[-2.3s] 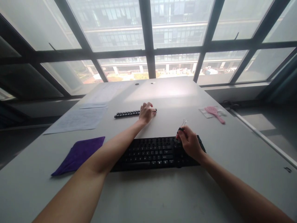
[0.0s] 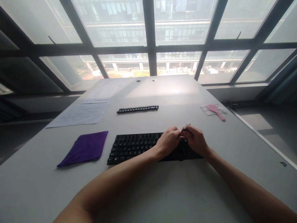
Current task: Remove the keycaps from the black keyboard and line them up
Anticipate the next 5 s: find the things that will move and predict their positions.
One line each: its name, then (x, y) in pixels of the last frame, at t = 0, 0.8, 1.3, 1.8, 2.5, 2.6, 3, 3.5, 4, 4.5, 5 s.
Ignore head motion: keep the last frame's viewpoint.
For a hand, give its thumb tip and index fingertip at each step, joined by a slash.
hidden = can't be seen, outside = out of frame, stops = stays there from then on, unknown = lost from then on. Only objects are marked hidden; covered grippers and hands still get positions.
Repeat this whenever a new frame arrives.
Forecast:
black wire keycap puller: (184, 128) (186, 126) (186, 124) (187, 124) (186, 124) (186, 124) (188, 123) (187, 124) (185, 128) (185, 129) (191, 126)
black keycap: hidden (180, 132) (182, 131) (158, 108) stops
left hand: (183, 137)/(182, 138) (183, 136)/(181, 132) (183, 137)/(186, 134) (160, 110)/(160, 108) (159, 108)/(159, 107) (159, 108)/(160, 105) (163, 112)/(164, 108) (178, 133)/(183, 134) (184, 138)/(183, 137) (186, 138)/(184, 137) (184, 135)/(184, 137)
right hand: (184, 131)/(183, 134) (184, 129)/(184, 130) (185, 127)/(185, 129) (186, 126)/(186, 129) (185, 126)/(185, 129) (185, 125)/(185, 129) (188, 124)/(187, 128) (186, 126)/(187, 131) (185, 130)/(186, 135) (185, 131)/(186, 136) (190, 128)/(190, 133)

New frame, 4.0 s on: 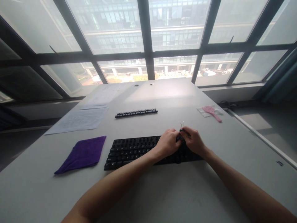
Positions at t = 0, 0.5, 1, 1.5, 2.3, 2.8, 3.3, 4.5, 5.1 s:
black wire keycap puller: (181, 131) (181, 131) (187, 128) (185, 128) (188, 125) stops
black keycap: hidden hidden (182, 135) (181, 135) (181, 134) (160, 108) stops
left hand: (181, 140)/(180, 139) (183, 140)/(181, 140) (181, 137)/(181, 139) (183, 139)/(184, 135) (181, 135)/(183, 133) (161, 110)/(161, 109) (161, 110)/(159, 110) (160, 112)/(160, 109) (160, 108)/(159, 104)
right hand: (181, 132)/(183, 137) (181, 133)/(183, 138) (186, 130)/(187, 135) (185, 130)/(186, 134) (186, 126)/(186, 129) (184, 127)/(184, 130) (184, 127)/(184, 130) (184, 127)/(183, 130) (185, 125)/(185, 129)

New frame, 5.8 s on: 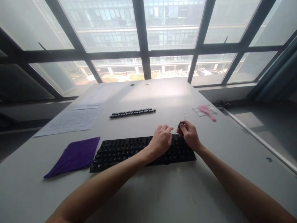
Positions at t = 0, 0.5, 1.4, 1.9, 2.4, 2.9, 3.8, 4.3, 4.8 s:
black wire keycap puller: (181, 124) (177, 128) (180, 132) (183, 130) (186, 127) (184, 129) (191, 124) (182, 128) (180, 132)
black keycap: hidden hidden hidden (176, 136) (180, 133) (159, 108) stops
left hand: (170, 136)/(174, 131) (170, 139)/(177, 137) (177, 140)/(177, 141) (178, 139)/(179, 134) (179, 141)/(182, 139) (160, 110)/(160, 109) (161, 109)/(161, 106) (176, 136)/(180, 137) (178, 142)/(179, 141)
right hand: (180, 125)/(180, 129) (176, 129)/(178, 135) (180, 134)/(179, 137) (181, 132)/(180, 135) (184, 129)/(184, 133) (182, 131)/(182, 134) (190, 126)/(189, 129) (182, 130)/(182, 135) (181, 134)/(182, 139)

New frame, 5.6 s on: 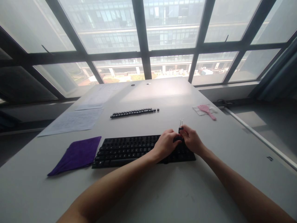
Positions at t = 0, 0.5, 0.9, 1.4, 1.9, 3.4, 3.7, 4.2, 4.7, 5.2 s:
black wire keycap puller: (181, 129) (182, 131) (186, 129) (186, 127) (189, 126) (191, 122) (187, 126) (184, 130) (186, 132) (192, 129)
black keycap: hidden hidden (180, 137) (179, 137) (180, 133) hidden (161, 109) stops
left hand: (180, 142)/(180, 137) (180, 141)/(180, 139) (180, 141)/(180, 140) (182, 140)/(181, 136) (180, 134)/(178, 131) (164, 107)/(162, 104) (178, 131)/(180, 132) (176, 137)/(183, 136) (182, 140)/(184, 139) (186, 140)/(186, 137)
right hand: (181, 130)/(181, 134) (182, 133)/(181, 136) (186, 129)/(185, 134) (184, 129)/(184, 132) (187, 126)/(187, 129) (191, 123)/(189, 128) (186, 127)/(187, 131) (184, 131)/(186, 136) (186, 134)/(185, 138) (190, 131)/(189, 135)

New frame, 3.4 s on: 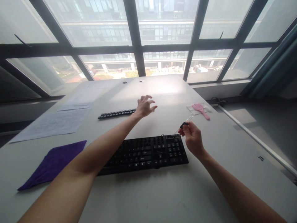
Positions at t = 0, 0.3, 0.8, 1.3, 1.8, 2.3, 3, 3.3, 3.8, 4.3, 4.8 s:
black wire keycap puller: (184, 125) (180, 128) (176, 133) (178, 135) (185, 131) (184, 130) (189, 128) (187, 130) (186, 130) (186, 128) (184, 131)
black keycap: hidden hidden hidden hidden (176, 139) (175, 138) (176, 131) (158, 109) stops
left hand: (157, 107)/(155, 104) (170, 133)/(172, 135) (168, 140)/(176, 138) (175, 143)/(177, 141) (178, 143)/(179, 139) (177, 142)/(180, 135) (177, 132)/(178, 128) (158, 110)/(159, 109) (157, 111)/(156, 109) (169, 121)/(170, 119) (180, 145)/(181, 139)
right hand: (183, 125)/(182, 130) (179, 129)/(179, 134) (177, 133)/(179, 139) (179, 137)/(178, 141) (183, 133)/(182, 138) (183, 132)/(183, 135) (187, 129)/(186, 133) (185, 130)/(184, 135) (184, 131)/(184, 136) (185, 129)/(185, 134) (184, 133)/(183, 136)

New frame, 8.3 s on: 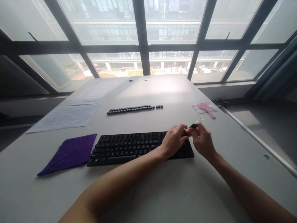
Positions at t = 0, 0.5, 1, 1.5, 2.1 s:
black wire keycap puller: (194, 126) (198, 123) stops
black keycap: (185, 133) (187, 134) (166, 102) (165, 105) (164, 106)
left hand: (188, 137)/(189, 131) (188, 136)/(188, 134) (170, 105)/(167, 104) (166, 108)/(164, 106) (159, 97)/(157, 99)
right hand: (190, 129)/(191, 130) (195, 123)/(194, 127) stops

